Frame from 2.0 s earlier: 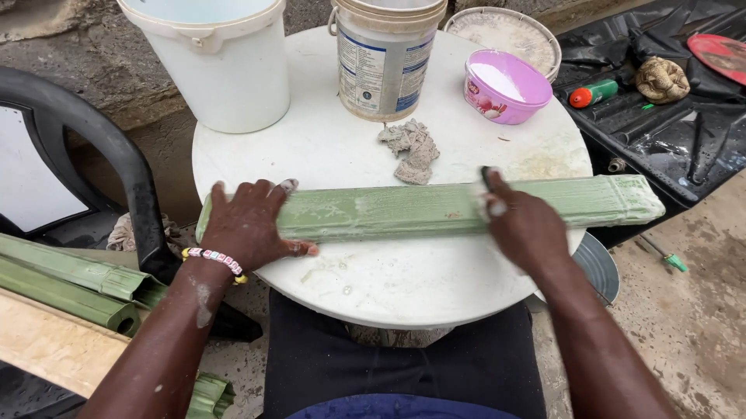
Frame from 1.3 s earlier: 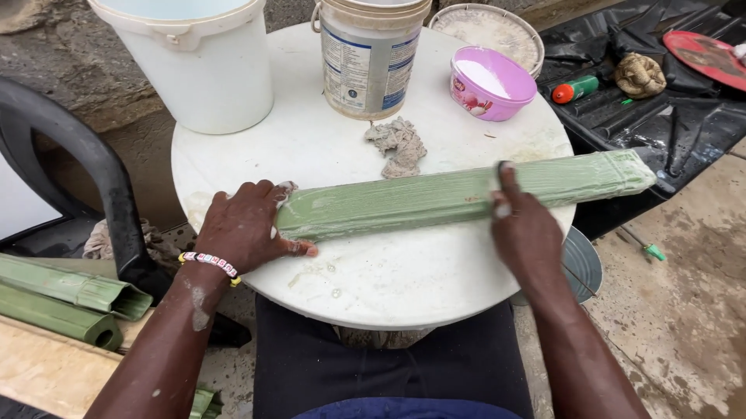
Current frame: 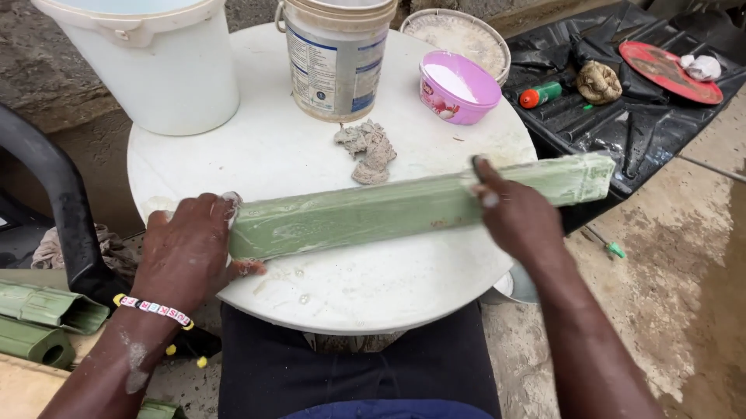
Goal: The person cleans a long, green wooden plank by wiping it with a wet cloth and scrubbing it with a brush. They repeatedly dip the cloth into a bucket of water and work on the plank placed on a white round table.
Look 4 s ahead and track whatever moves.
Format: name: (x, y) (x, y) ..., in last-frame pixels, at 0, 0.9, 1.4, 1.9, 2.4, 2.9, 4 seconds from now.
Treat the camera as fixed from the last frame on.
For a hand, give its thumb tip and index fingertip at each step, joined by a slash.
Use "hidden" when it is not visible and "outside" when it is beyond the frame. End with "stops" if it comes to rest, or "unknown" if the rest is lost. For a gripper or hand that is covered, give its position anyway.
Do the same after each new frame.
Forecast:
long green plank: (402, 207) (397, 206) (387, 212) (390, 216) (413, 212) (390, 201) (391, 189)
black scrubbing brush with white bristles: (480, 178) (549, 163) (359, 186) (383, 202) (558, 166) (176, 234) (295, 153)
left hand: (262, 268)/(236, 206) (236, 263)/(216, 214) (227, 279)/(213, 233) (225, 271)/(218, 226) (230, 271)/(217, 228) (226, 262)/(216, 226) (232, 247)/(218, 226)
right hand: (481, 185)/(476, 158) (544, 169)/(544, 146) (374, 195)/(359, 171) (396, 207)/(383, 173) (557, 177)/(562, 153) (196, 251)/(194, 202) (289, 142)/(296, 119)

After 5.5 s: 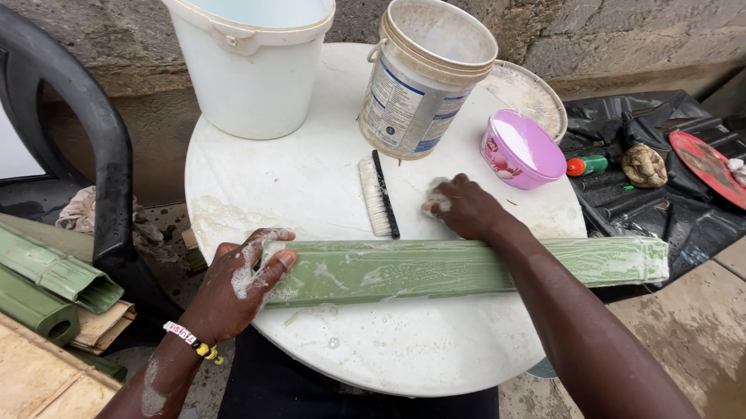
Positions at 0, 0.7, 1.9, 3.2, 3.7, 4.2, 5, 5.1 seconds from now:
long green plank: (460, 268) (463, 270) (474, 267) (474, 268) (475, 263) (477, 260) (471, 263) (469, 259)
grey wet cloth: (438, 198) (525, 148) (541, 267) (551, 258) (423, 279) (421, 278) (522, 270) (568, 254)
left hand: (292, 248)/(298, 235) (290, 257)/(297, 250) (336, 341)/(331, 264) (335, 342)/(332, 266) stops
right hand: (440, 212)/(437, 204) (538, 152)/(526, 140) (531, 265)/(531, 244) (553, 246)/(553, 239) (436, 285)/(436, 264) (431, 269)/(438, 262) (511, 263)/(517, 249) (553, 255)/(563, 244)

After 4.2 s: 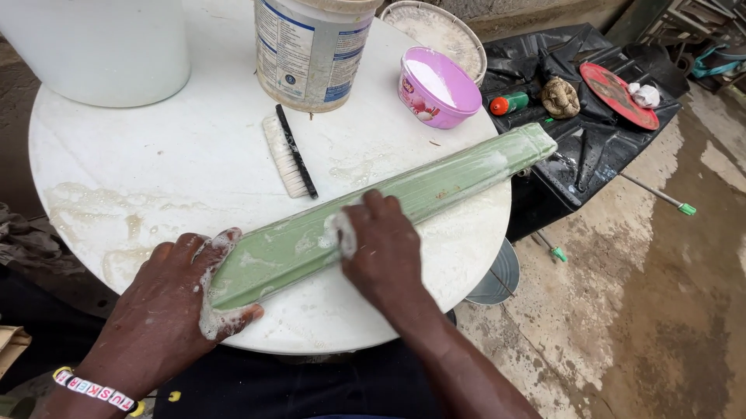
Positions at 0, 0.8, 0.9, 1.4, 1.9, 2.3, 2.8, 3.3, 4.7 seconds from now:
long green plank: (396, 203) (391, 207) (388, 203) (387, 210) (392, 212) (392, 208) (393, 203) (388, 205) (382, 208)
grey wet cloth: (342, 230) (444, 206) (486, 184) (420, 213) (376, 239) (396, 230) (389, 228) (424, 213) (475, 154)
left hand: (256, 315)/(238, 236) (253, 315)/(235, 235) (252, 315)/(235, 236) (250, 315)/(236, 234) (246, 319)/(229, 232) (244, 314)/(230, 231) (248, 315)/(232, 231) (246, 315)/(231, 232) (227, 318)/(200, 211)
right hand: (354, 221)/(361, 212) (434, 202)/(439, 187) (473, 188)/(481, 175) (423, 210)/(427, 191) (387, 243)/(383, 217) (400, 224)/(401, 208) (395, 222)/(393, 208) (419, 212)/(423, 194) (474, 149)/(474, 148)

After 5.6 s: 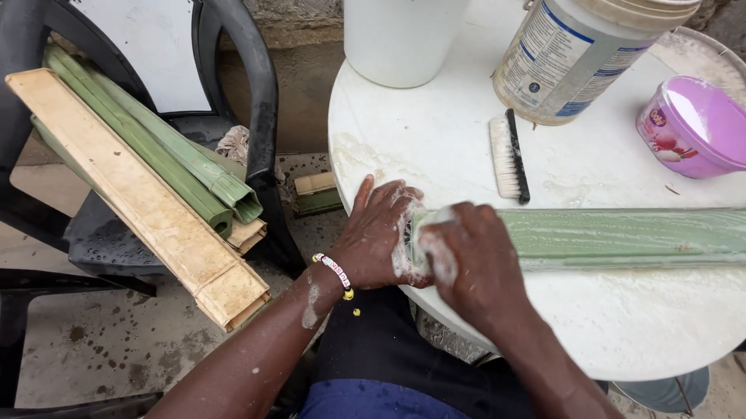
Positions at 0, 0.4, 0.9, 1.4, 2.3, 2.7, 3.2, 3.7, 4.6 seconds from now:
long green plank: (612, 236) (605, 233) (590, 215) (617, 231) (581, 232) (581, 236) (579, 228) (572, 240) (574, 233)
grey wet cloth: (434, 242) (431, 259) (420, 247) (565, 207) (587, 256) (627, 268) (719, 253) (586, 264) (622, 262)
left hand: (438, 274)/(419, 201) (429, 276)/(422, 196) (430, 256)/(417, 193) (423, 273)/(416, 197) (412, 269)/(416, 197) stops
right hand: (433, 234)/(438, 227) (417, 265)/(421, 244) (415, 255)/(419, 245) (557, 206)/(565, 200) (604, 243)/(609, 237) (630, 258)/(636, 244) (704, 249)/(706, 241) (610, 252)/(610, 239) (636, 253)/(628, 243)

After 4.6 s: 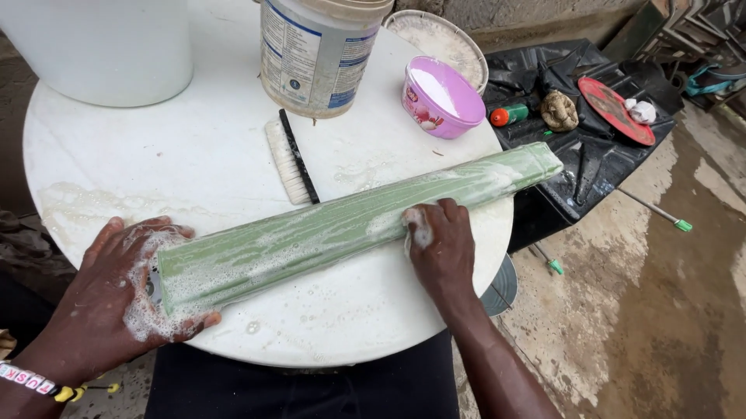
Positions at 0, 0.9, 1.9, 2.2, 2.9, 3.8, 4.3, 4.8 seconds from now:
long green plank: (367, 219) (361, 218) (360, 213) (358, 213) (354, 218) (361, 212) (361, 211) (336, 215)
grey wet cloth: (416, 228) (445, 211) (457, 199) (460, 194) (425, 214) (515, 168) (491, 153) (452, 155)
left hand: (210, 322)/(187, 236) (214, 321)/(189, 236) (215, 320)/(190, 239) (213, 318)/(188, 238) (214, 320)/(191, 238) (209, 315)/(188, 233) (205, 322)/(184, 234) (224, 299)/(181, 199)
right hand: (423, 217)/(416, 210) (444, 194)/(455, 202) (445, 189)/(455, 199) (452, 187)/(461, 198) (431, 202)/(443, 202) (516, 159)/(517, 158) (486, 152)/(493, 147) (446, 155)/(452, 159)

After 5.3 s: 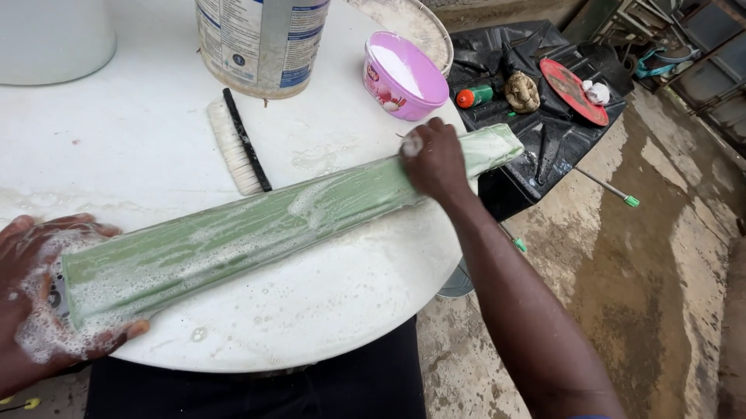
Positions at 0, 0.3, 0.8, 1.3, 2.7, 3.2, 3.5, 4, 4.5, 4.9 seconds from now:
long green plank: (309, 212) (319, 214) (327, 216) (328, 218) (320, 219) (326, 212) (337, 209) (336, 223) (334, 224) (356, 239)
grey wet cloth: (411, 145) (408, 151) (443, 149) (461, 159) (503, 155) (373, 181) (481, 164) (399, 199) (378, 200) (390, 208)
left hand: (141, 330)/(114, 244) (144, 332)/(114, 241) (138, 331)/(110, 243) (137, 341)/(109, 248) (128, 341)/(106, 244) (129, 336)/(102, 236) (122, 314)/(85, 219) (115, 318)/(77, 224) (107, 326)/(74, 236) (113, 306)/(91, 257)
right hand: (404, 150)/(409, 144) (400, 151)/(404, 146) (431, 145)/(441, 143) (452, 157)/(456, 150) (504, 149)/(502, 139) (363, 180)/(358, 160) (479, 156)/(482, 145) (393, 183)/(391, 174) (362, 203)/(357, 192) (368, 202)/(342, 183)

